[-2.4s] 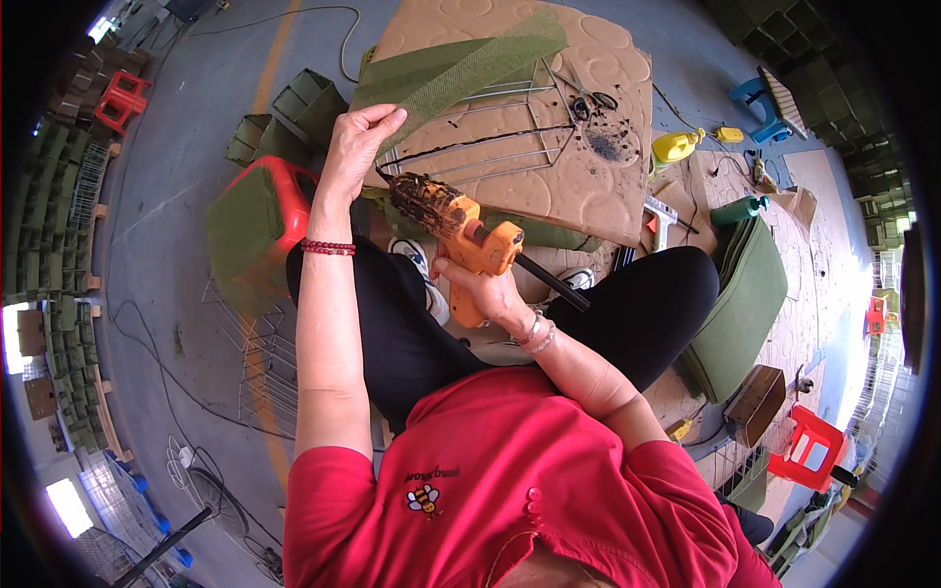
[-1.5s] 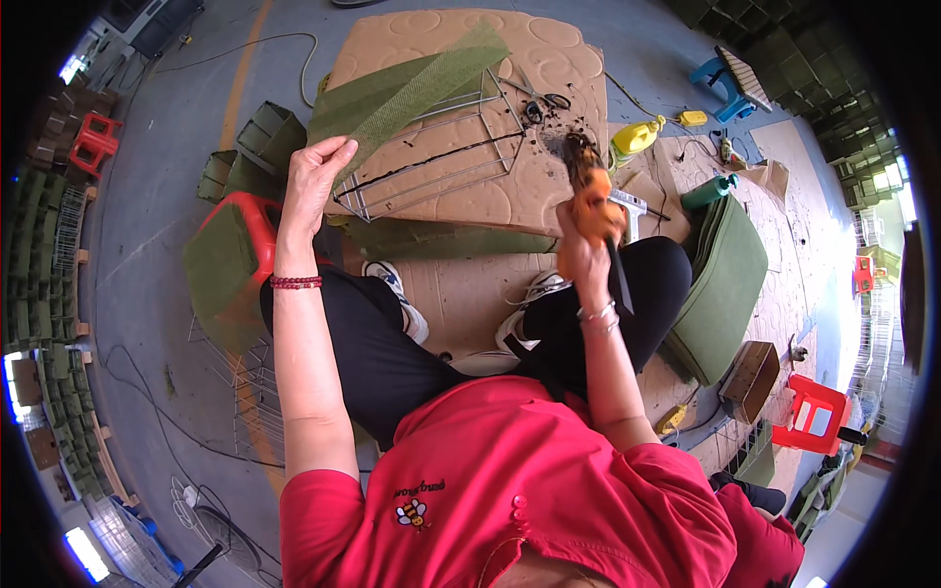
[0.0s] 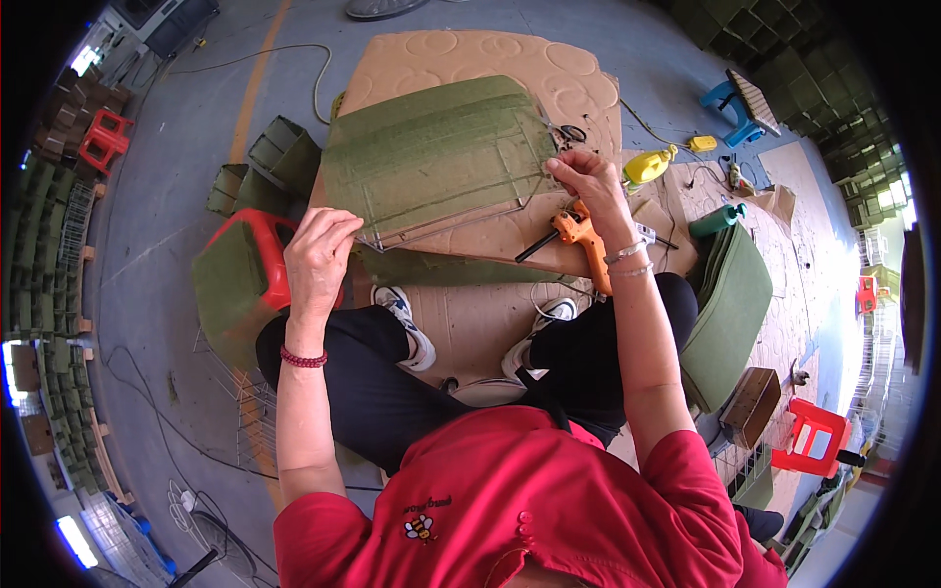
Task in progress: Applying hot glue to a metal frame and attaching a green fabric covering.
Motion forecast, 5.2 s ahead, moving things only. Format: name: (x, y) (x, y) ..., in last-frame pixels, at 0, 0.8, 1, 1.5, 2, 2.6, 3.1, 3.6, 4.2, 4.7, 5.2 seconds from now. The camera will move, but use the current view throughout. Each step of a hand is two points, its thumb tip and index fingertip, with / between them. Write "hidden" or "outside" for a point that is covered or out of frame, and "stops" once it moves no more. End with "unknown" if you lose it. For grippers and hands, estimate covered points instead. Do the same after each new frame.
left hand: (350, 234)/(357, 222) (351, 247)/(352, 238) (350, 246)/(350, 238) (325, 231)/(318, 219) (333, 228)/(322, 210) (324, 224)/(310, 207) (405, 219)/(400, 172) (405, 222)/(392, 173) (439, 220)/(416, 169) (447, 206)/(424, 157) (444, 205)/(410, 155)
right hand: (547, 162)/(550, 171) (554, 176)/(556, 171) (553, 181)/(556, 174) (559, 177)/(559, 173) (552, 174)/(553, 180) (559, 173)/(561, 171) (461, 241)/(466, 175) (476, 223)/(497, 150) (473, 226)/(483, 157) (474, 230)/(489, 153) (500, 222)/(514, 147)

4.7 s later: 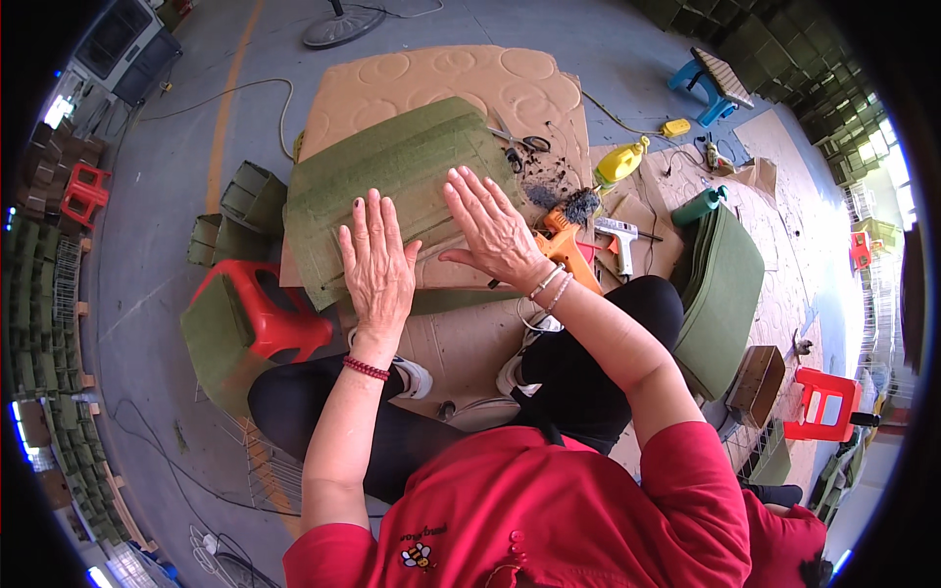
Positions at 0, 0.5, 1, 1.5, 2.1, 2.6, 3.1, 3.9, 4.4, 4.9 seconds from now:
green mesh fabric sheet: (400, 184) (400, 189) (399, 179) (396, 188) (389, 182) (391, 181) (397, 178) (397, 173) (383, 170) (368, 202)
metal wire frame: (419, 206) (419, 206) (419, 206) (419, 206) (419, 206) (419, 206) (419, 206) (412, 196) (400, 192) (400, 184)
left hand: (415, 242)/(384, 196) (411, 242)/(369, 197) (427, 236)/(393, 190) (382, 257)/(345, 211) (405, 239)/(380, 191) (386, 245)/(354, 195) (400, 237)/(377, 187) (383, 222)/(356, 175) (333, 182)/(323, 191) (297, 139)/(282, 134)
right hand: (444, 263)/(448, 183) (470, 251)/(473, 173) (434, 257)/(427, 182) (474, 258)/(473, 188) (428, 257)/(421, 190) (459, 247)/(455, 182) (474, 237)/(481, 174) (444, 235)/(448, 234) (400, 213)/(397, 223) (520, 172)/(512, 190)

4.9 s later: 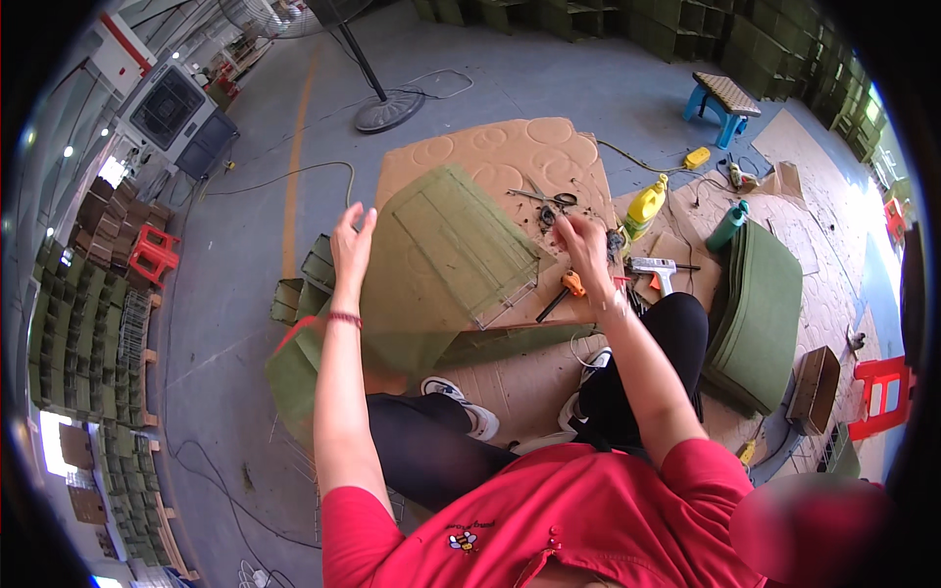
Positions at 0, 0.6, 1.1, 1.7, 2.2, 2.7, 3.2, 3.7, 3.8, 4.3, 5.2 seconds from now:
green mesh fabric sheet: (438, 260) (441, 256) (453, 255) (465, 262) (457, 259) (456, 260) (454, 316) (455, 298) stops
metal wire frame: (463, 243) (465, 235) (466, 228) (463, 232) (461, 226) (461, 225) (451, 293) (454, 278) stops
left hand: (377, 210)/(363, 206) (379, 214)/(385, 222) (394, 268)/(391, 263) (402, 267)/(403, 270) (399, 269)/(400, 270) (398, 268)/(393, 276) (360, 281)/(359, 288) (384, 267)/(376, 279) (386, 269)/(385, 276) (392, 322)/(390, 310) (390, 325)/(389, 317)
right hand: (557, 224)/(553, 240) (510, 241)/(505, 253) (524, 241)/(530, 245) (530, 248)/(533, 253) (526, 249)/(535, 257) (525, 248)/(537, 254) (524, 240)/(529, 257) (514, 231)/(526, 239) (516, 230)/(527, 239) (519, 236)/(527, 245) (532, 265)/(544, 278)

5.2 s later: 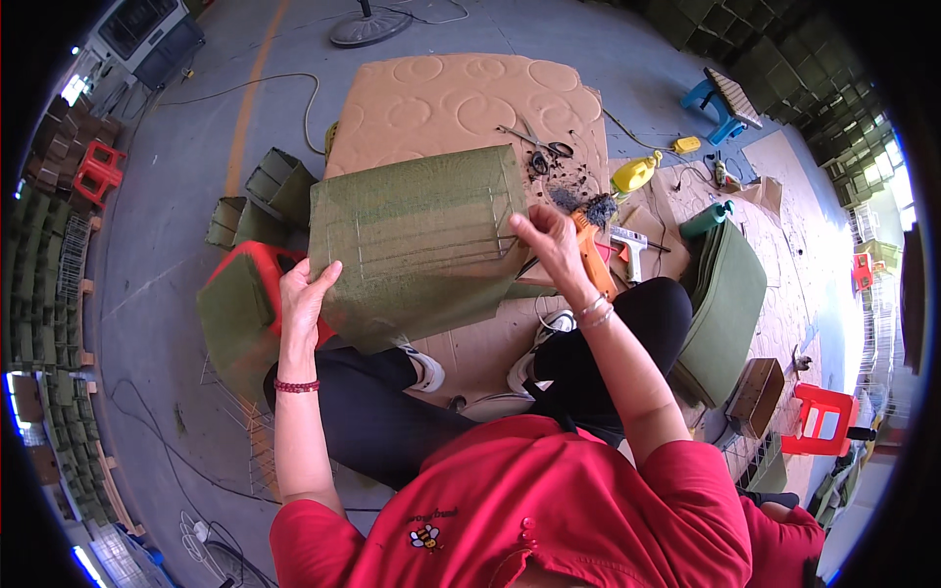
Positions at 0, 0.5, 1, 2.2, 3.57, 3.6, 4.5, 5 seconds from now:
green mesh fabric sheet: (418, 243) (423, 243) (416, 248) (420, 245) (420, 243) (423, 243) (410, 181) (412, 167)
metal wire frame: (428, 220) (433, 221) (423, 224) (428, 222) (423, 220) (426, 218) (414, 158) (416, 147)
left hand: (338, 265)/(337, 255) (343, 274)/(338, 257) (342, 278)/(333, 262) (346, 282)/(338, 290) (352, 279)/(342, 291) (353, 277)/(342, 289) (331, 175)/(318, 190) (326, 151)/(316, 171)
right hand: (513, 215)/(521, 231) (510, 235)/(525, 246) (506, 244)/(520, 252) (508, 251)/(521, 261) (506, 251)/(514, 253) (506, 250)/(515, 253) (484, 142)/(495, 150) (482, 159)/(490, 159)

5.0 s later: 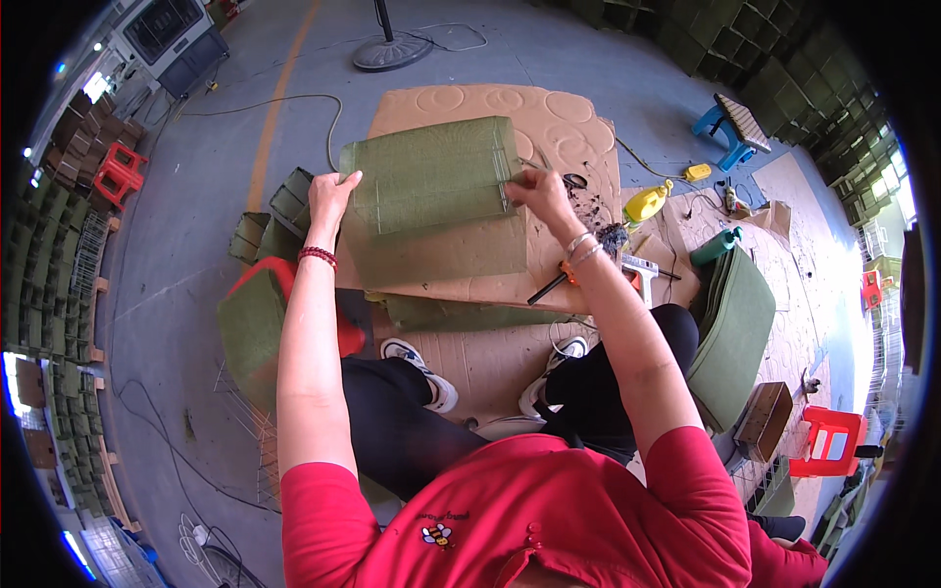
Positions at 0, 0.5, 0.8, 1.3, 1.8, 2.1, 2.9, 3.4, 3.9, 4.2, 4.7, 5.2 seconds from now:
green mesh fabric sheet: (435, 196) (434, 199) (433, 198) (431, 202) (434, 200) (435, 199) (437, 196) (434, 188) (428, 172) (429, 170) stops
left hand: (354, 176)/(343, 194) (362, 219)/(356, 214) (370, 224)/(367, 220) (367, 226)/(365, 220) (364, 225)/(365, 218) (368, 226)/(369, 224) (373, 225)/(352, 246) (371, 212)/(355, 223) (360, 188)/(348, 190) (355, 187)/(348, 152) (385, 201)/(385, 189) (380, 203)/(385, 195)
right hand: (502, 191)/(509, 190) (507, 202)/(514, 195) (507, 203)/(517, 197) (507, 204)/(515, 199) (511, 209)/(514, 206) (510, 207)/(514, 206) (510, 203)/(519, 203) (510, 190)/(517, 186) (500, 146)/(510, 146) (498, 149)/(508, 120) (500, 152)/(500, 121) (454, 219)/(434, 197)

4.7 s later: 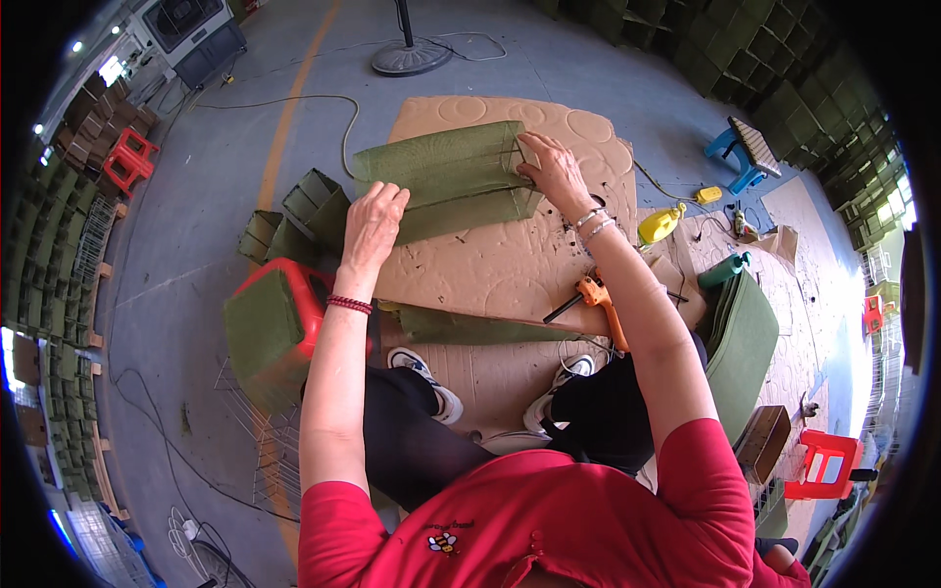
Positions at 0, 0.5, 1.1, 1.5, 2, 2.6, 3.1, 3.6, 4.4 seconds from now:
left hand: (404, 210)/(405, 198) (399, 211)/(404, 204) (419, 212)/(423, 197) (420, 223)/(431, 200) (432, 217)/(442, 196) (427, 222)/(441, 205) stops
right hand: (521, 168)/(523, 136) (473, 233)/(455, 210) (461, 231)/(445, 205) (464, 233)/(447, 213) (462, 233)/(448, 213) (461, 238)/(450, 220) (526, 186)/(532, 192) (523, 184)/(524, 191) (524, 189)/(526, 198)

